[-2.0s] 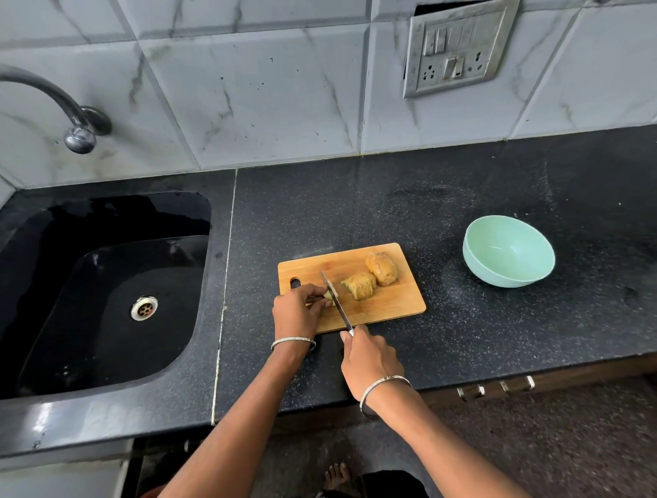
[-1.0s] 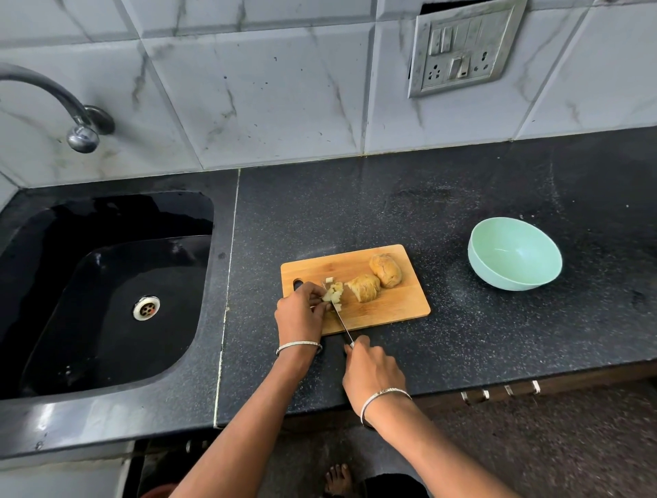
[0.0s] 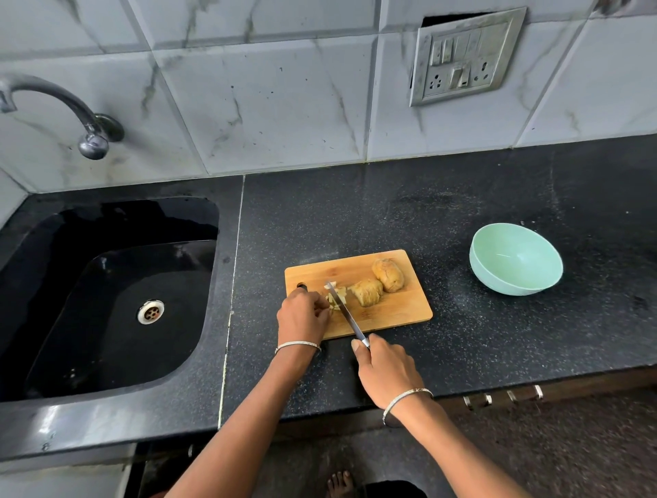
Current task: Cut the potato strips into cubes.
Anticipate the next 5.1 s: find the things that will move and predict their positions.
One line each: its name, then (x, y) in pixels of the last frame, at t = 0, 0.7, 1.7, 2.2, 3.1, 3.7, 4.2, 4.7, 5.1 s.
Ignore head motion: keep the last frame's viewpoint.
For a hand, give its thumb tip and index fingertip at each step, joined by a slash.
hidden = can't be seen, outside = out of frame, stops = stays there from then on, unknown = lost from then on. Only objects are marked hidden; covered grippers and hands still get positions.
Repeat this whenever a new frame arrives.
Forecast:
kitchen knife: (352, 321) (346, 319) (350, 318) (346, 322) (379, 300) (381, 302) (381, 304) (377, 308) (373, 313)
bunch of potato strips: (334, 298) (327, 299) (324, 305) (322, 304) (338, 295) (319, 297) (303, 300) (303, 300) hidden
left hand: (326, 310)/(327, 307) (316, 307)/(314, 303) (325, 322)/(316, 310) (312, 303)/(317, 288) (345, 295)/(342, 290) (362, 300)/(352, 288) (367, 299)/(358, 287) (365, 304)/(355, 288) (361, 305)/(353, 292)
right hand: (357, 338)/(364, 352) (349, 335)/(356, 351) (353, 335)/(359, 350) (349, 337)/(356, 356) (389, 325)/(392, 334) (389, 327)/(394, 339) (388, 330)/(396, 344) (384, 331)/(389, 344) (379, 331)/(386, 340)

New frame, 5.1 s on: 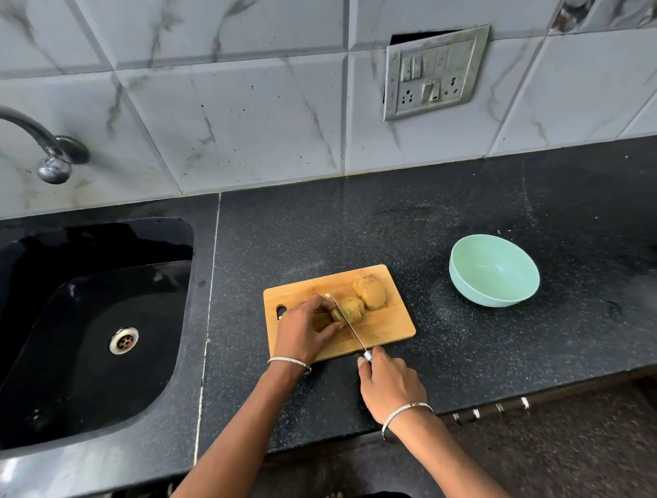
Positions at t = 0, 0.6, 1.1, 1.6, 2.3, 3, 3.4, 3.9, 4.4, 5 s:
kitchen knife: (354, 334) (351, 328) (341, 332) (341, 331) (347, 338) (343, 334) (345, 336) (346, 337) (345, 338) (340, 338)
left hand: (342, 326)/(333, 312) (331, 331)/(318, 307) (331, 324)/(319, 305) (333, 322)/(323, 305) (331, 321)/(322, 305) (330, 321)/(321, 306) (329, 321)/(321, 308) (330, 325)/(316, 315) (330, 325)/(319, 310) (324, 321)/(316, 311)
right hand: (362, 353)/(369, 361) (353, 345)/(361, 360) (349, 347)/(355, 368) (346, 346)/(355, 357) (359, 353)/(369, 372) (351, 348)/(360, 363) (353, 350)/(363, 372) (353, 353)/(364, 363) (352, 351)/(363, 376) (344, 350)/(351, 372)

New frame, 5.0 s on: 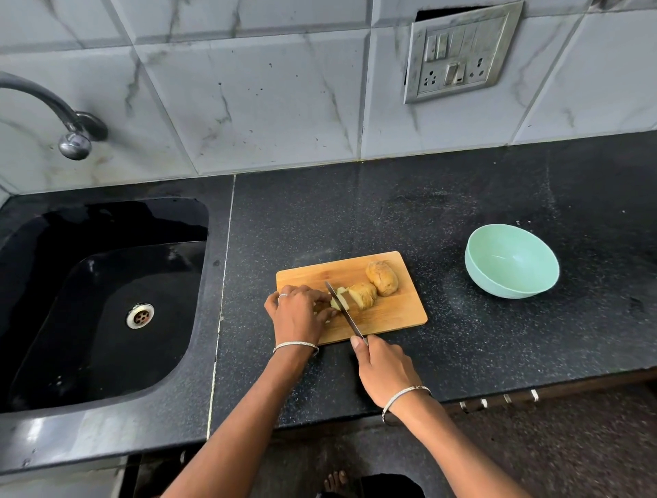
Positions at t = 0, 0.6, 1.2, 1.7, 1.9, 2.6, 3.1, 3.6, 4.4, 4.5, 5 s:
kitchen knife: (351, 322) (346, 322) (369, 323) (367, 325) (368, 324) (363, 319) (363, 321) (356, 323) (353, 324) (357, 322) (351, 325)
left hand: (336, 305)/(328, 295) (328, 303)/(328, 298) (338, 304)/(333, 288) (350, 309)/(333, 295) (347, 306)/(333, 293) (342, 306)/(336, 294) (340, 310)/(330, 297) (337, 305)/(331, 295) (335, 303)/(323, 294) stops
right hand: (355, 334)/(361, 356) (350, 336)/(359, 348) (377, 341)/(384, 368) (373, 340)/(383, 364) (374, 340)/(383, 363) (367, 333)/(373, 353) (368, 338)/(375, 356) (358, 335)/(365, 360) (361, 339)/(371, 350) (362, 339)/(372, 349) (357, 340)/(367, 360)

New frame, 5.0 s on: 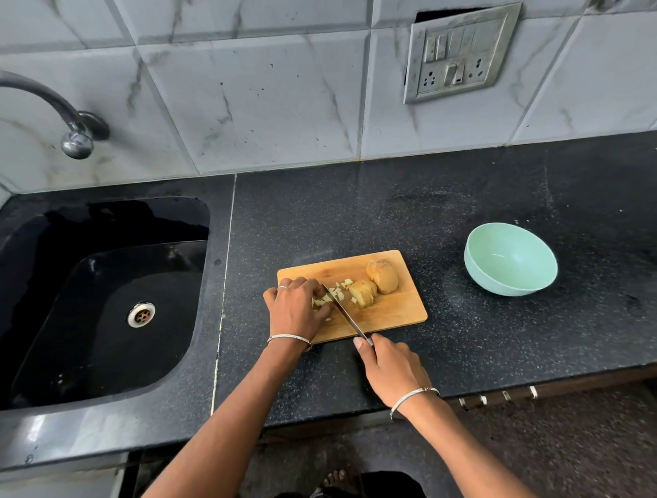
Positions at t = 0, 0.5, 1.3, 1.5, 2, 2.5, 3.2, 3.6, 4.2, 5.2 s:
kitchen knife: (352, 321) (353, 319) (355, 316) (352, 318) (361, 312) (368, 315) (379, 306) (369, 318) (358, 320) (359, 316)
single potato slice: (332, 297) (330, 297) (334, 295) (336, 295) (334, 295) (331, 301) (335, 301) (319, 308) stops
left hand: (331, 300)/(320, 293) (330, 302)/(320, 298) (337, 295)/(329, 292) (330, 296)/(324, 298) (322, 292)/(322, 286) (329, 270)/(352, 267) (336, 284)/(333, 282) (321, 284)/(321, 285) (312, 281)/(315, 284) (321, 292)/(328, 289)
right hand: (359, 336)/(368, 356) (359, 334)/(369, 345) (359, 328)/(368, 347) (357, 331)/(366, 351) (365, 326)/(374, 342) (375, 334)/(381, 346) (383, 324)/(392, 344) (376, 334)/(385, 346) (363, 336)/(376, 358) (363, 332)/(372, 352)

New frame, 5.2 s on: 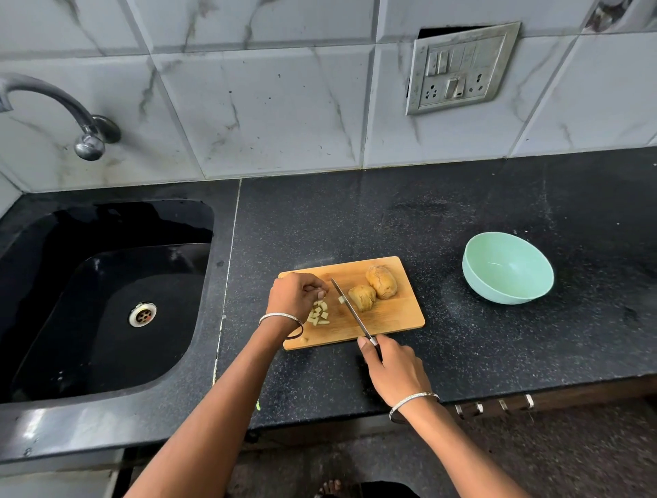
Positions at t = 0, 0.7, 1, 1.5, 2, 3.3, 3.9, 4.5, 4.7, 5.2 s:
kitchen knife: (358, 319) (339, 320) (339, 319) (339, 317) (351, 310) (381, 310) (381, 310) (380, 308) (376, 309) (371, 312)
single potato slice: (319, 311) (319, 311) (319, 311) (319, 311) (315, 309) (298, 304) stops
left hand: (322, 295)/(328, 292) (312, 284)/(312, 279) (325, 295)/(313, 273) (329, 297)/(316, 271) (321, 301)/(326, 294) (368, 306)/(360, 290) (365, 309)/(353, 290) (367, 310)/(355, 289) (365, 310)/(353, 290) (363, 310)/(350, 290)
right hand: (362, 336)/(370, 356) (344, 335)/(352, 358) (345, 331)/(351, 361) (343, 329)/(347, 357) (352, 322)/(355, 350) (383, 326)/(384, 352) (384, 326)/(388, 350) (383, 326)/(389, 350) (380, 327)/(386, 350) (376, 331)/(384, 349)

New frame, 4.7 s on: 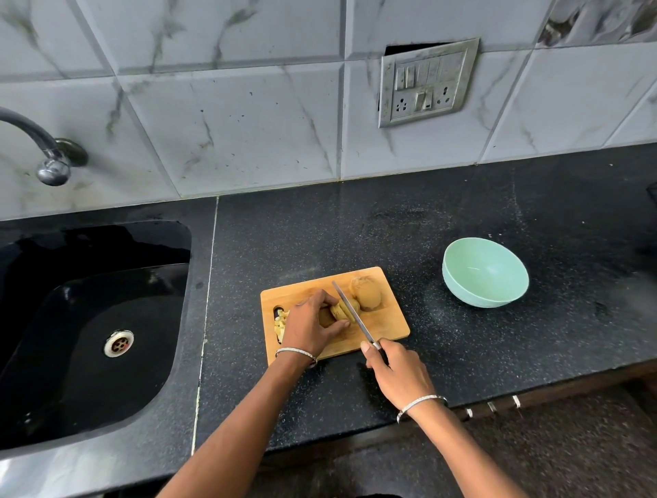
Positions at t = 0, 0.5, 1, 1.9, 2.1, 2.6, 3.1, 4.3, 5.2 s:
kitchen knife: (360, 322) (356, 326) (361, 325) (355, 328) (355, 327) (346, 334) (351, 332) (345, 332) (336, 333)
stack of potato slices: (340, 311) (337, 311) (338, 311) (331, 314) (328, 316) stops
left hand: (350, 324)/(336, 305) (347, 324)/(333, 305) (347, 324)/(333, 304) (338, 331)/(322, 300) (333, 334)/(316, 300) (329, 325)/(317, 302) (334, 325)/(317, 302) (330, 332)/(323, 310) (330, 326)/(323, 316)
right hand: (365, 340)/(373, 363) (361, 345)/(370, 362) (368, 343)/(374, 357) (358, 345)/(367, 363) (359, 344)/(368, 361) (351, 349)/(359, 360) (354, 350)/(361, 364) (345, 350)/(351, 365) (338, 349)/(343, 364)

